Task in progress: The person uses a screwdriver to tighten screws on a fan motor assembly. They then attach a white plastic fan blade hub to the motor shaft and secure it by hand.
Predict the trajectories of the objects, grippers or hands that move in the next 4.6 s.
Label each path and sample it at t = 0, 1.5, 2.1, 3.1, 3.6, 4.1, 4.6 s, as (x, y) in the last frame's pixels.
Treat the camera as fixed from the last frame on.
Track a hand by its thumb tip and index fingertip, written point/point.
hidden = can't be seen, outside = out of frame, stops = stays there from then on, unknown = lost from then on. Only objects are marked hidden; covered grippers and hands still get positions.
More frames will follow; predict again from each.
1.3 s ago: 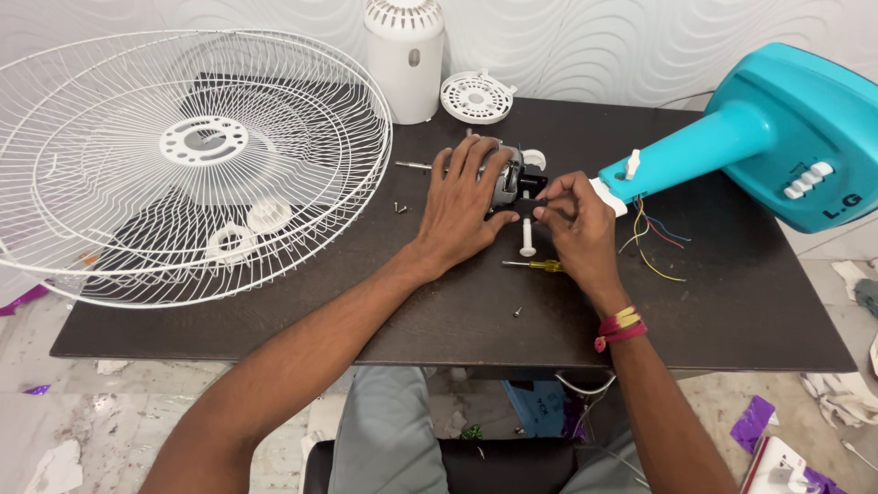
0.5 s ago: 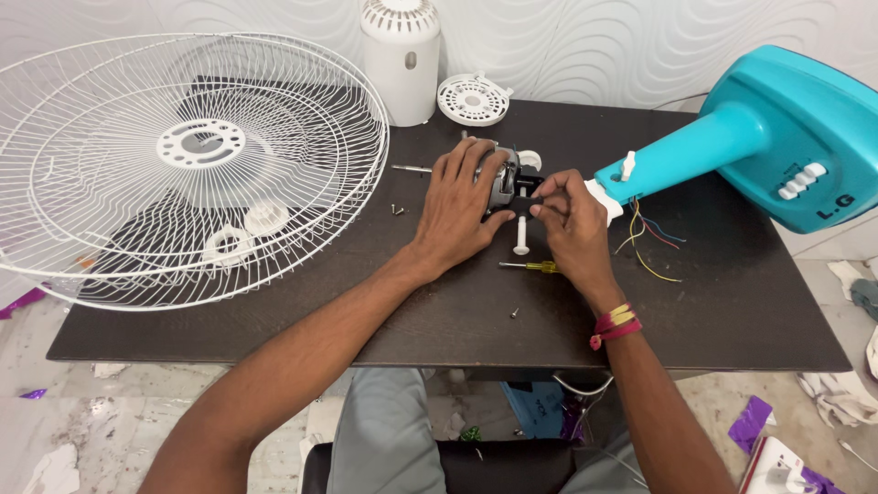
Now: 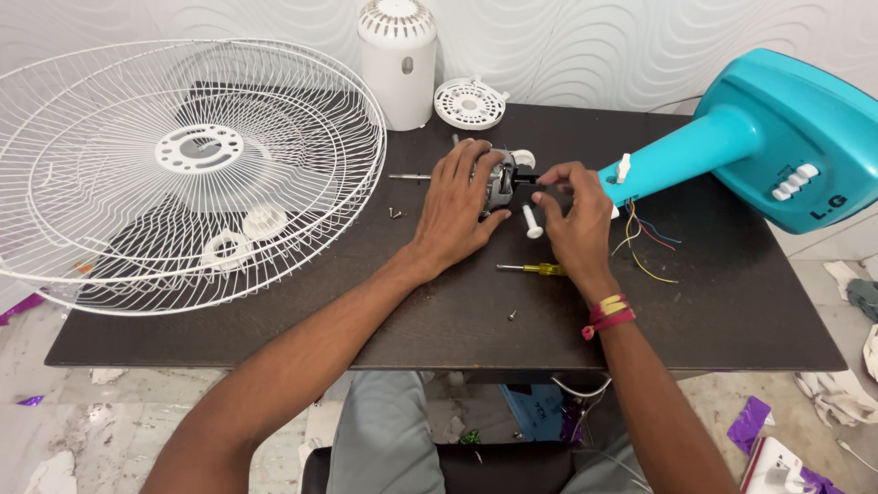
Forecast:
left hand: (506, 216)/(501, 155) (500, 213)/(496, 152) (456, 141)/(458, 111) (508, 214)/(498, 151) (499, 218)/(499, 158) (498, 215)/(497, 159) (496, 213)/(488, 153)
right hand: (538, 196)/(550, 182) (529, 205)/(538, 185) (553, 204)/(558, 184) (531, 204)/(539, 180) (569, 198)/(573, 186) (511, 329)/(509, 314) (546, 264)/(538, 263)

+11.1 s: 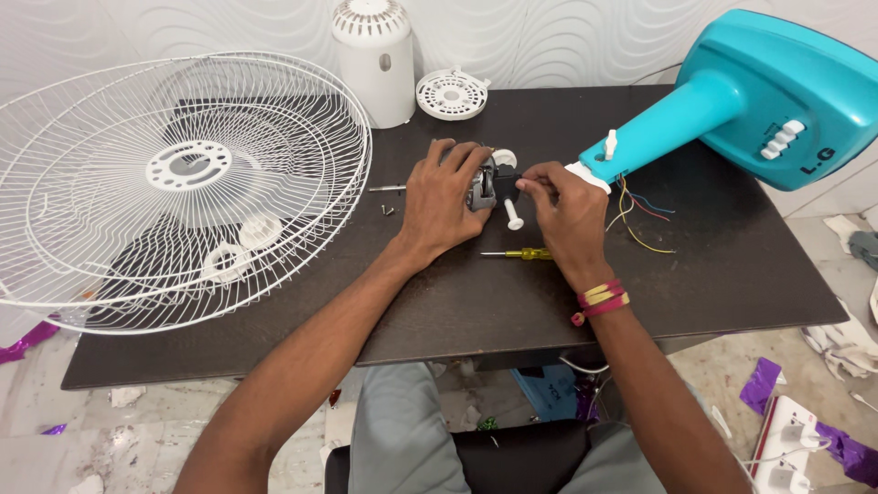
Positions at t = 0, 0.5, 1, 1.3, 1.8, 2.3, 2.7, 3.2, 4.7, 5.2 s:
left hand: (486, 208)/(486, 152) (485, 208)/(486, 151) (484, 207)/(486, 151) (485, 205)/(487, 152) (484, 205)/(485, 153) (485, 205)/(485, 150) (487, 204)/(485, 148) (489, 206)/(487, 152) (503, 203)/(494, 173) (503, 203)/(493, 175)
right hand: (521, 179)/(528, 173) (520, 181)/(525, 174) (521, 187)/(526, 183) (523, 185)/(530, 188) (517, 179)/(527, 197) (516, 172)/(529, 198) (517, 195)/(532, 172) (517, 189)/(524, 172) (519, 204)/(518, 189) (515, 207)/(518, 182)

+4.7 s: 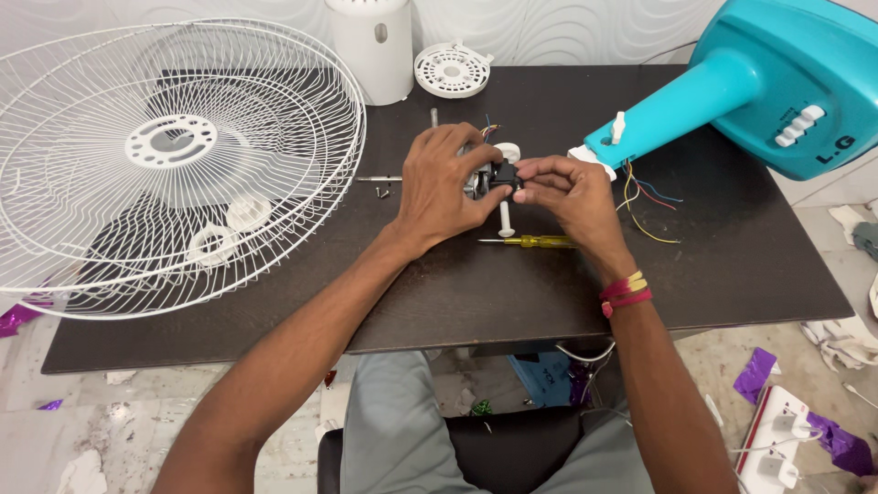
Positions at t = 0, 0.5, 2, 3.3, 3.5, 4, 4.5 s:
right hand: (522, 192)/(521, 176) (517, 196)/(521, 169) (518, 181)/(521, 179) (517, 166)/(517, 172) stops

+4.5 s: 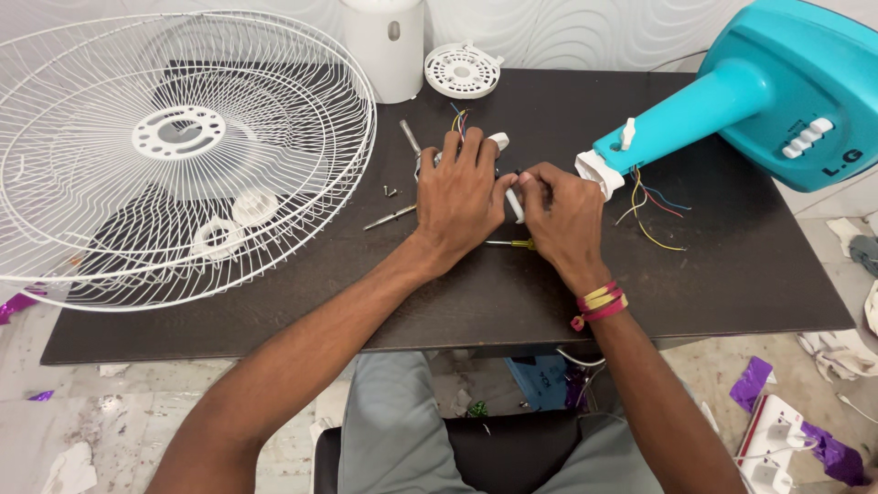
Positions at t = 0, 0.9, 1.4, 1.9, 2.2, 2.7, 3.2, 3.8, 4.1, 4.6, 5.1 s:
left hand: (511, 180)/(493, 151) (514, 177)/(494, 153) (509, 186)/(500, 143) (508, 184)/(497, 148) (506, 183)/(495, 150) (507, 181)/(496, 146) (505, 183)/(490, 157) (503, 180)/(496, 160) (504, 180)/(500, 162) (504, 184)/(498, 165) (509, 206)/(501, 166)
right hand: (526, 174)/(525, 181) (526, 174)/(522, 177) (529, 171)/(524, 196) (519, 179)/(532, 181) (522, 179)/(531, 176) (518, 173)/(525, 186) (513, 176)/(532, 174) (519, 190)/(530, 167) (516, 196)/(523, 175) (523, 197)/(537, 186) (525, 196)/(543, 186)

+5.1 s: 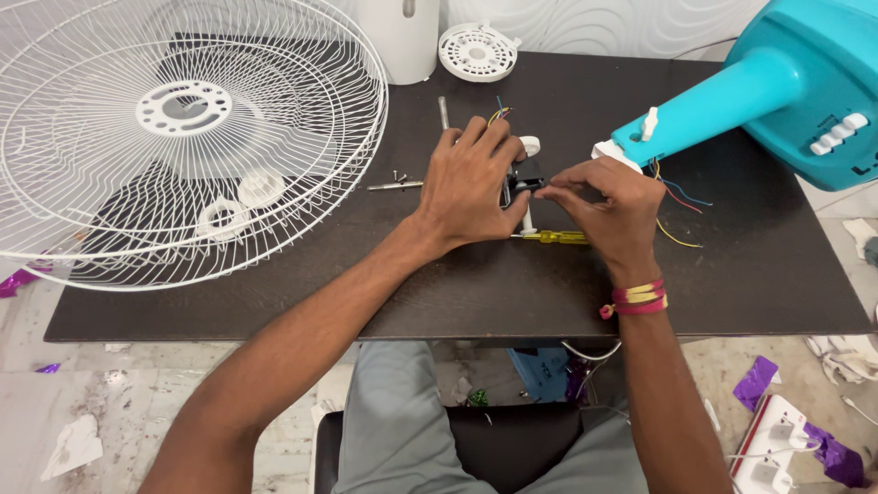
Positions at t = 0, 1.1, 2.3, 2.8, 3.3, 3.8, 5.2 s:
grey fan motor assembly with black gearbox and white knob: (497, 181) (496, 177) (467, 166) (466, 163) (467, 165) stops
left hand: (524, 199)/(516, 157) (529, 190)/(515, 158) (501, 147)/(479, 131) (501, 138)/(476, 128) (504, 140)/(478, 130) (508, 141)/(480, 131) (510, 143)/(484, 132)
right hand: (540, 190)/(560, 180) (546, 180)/(556, 173) (561, 167)/(559, 162) (508, 180)/(529, 165) (499, 175)/(532, 158) (505, 167)/(532, 156) (507, 169)/(534, 152)

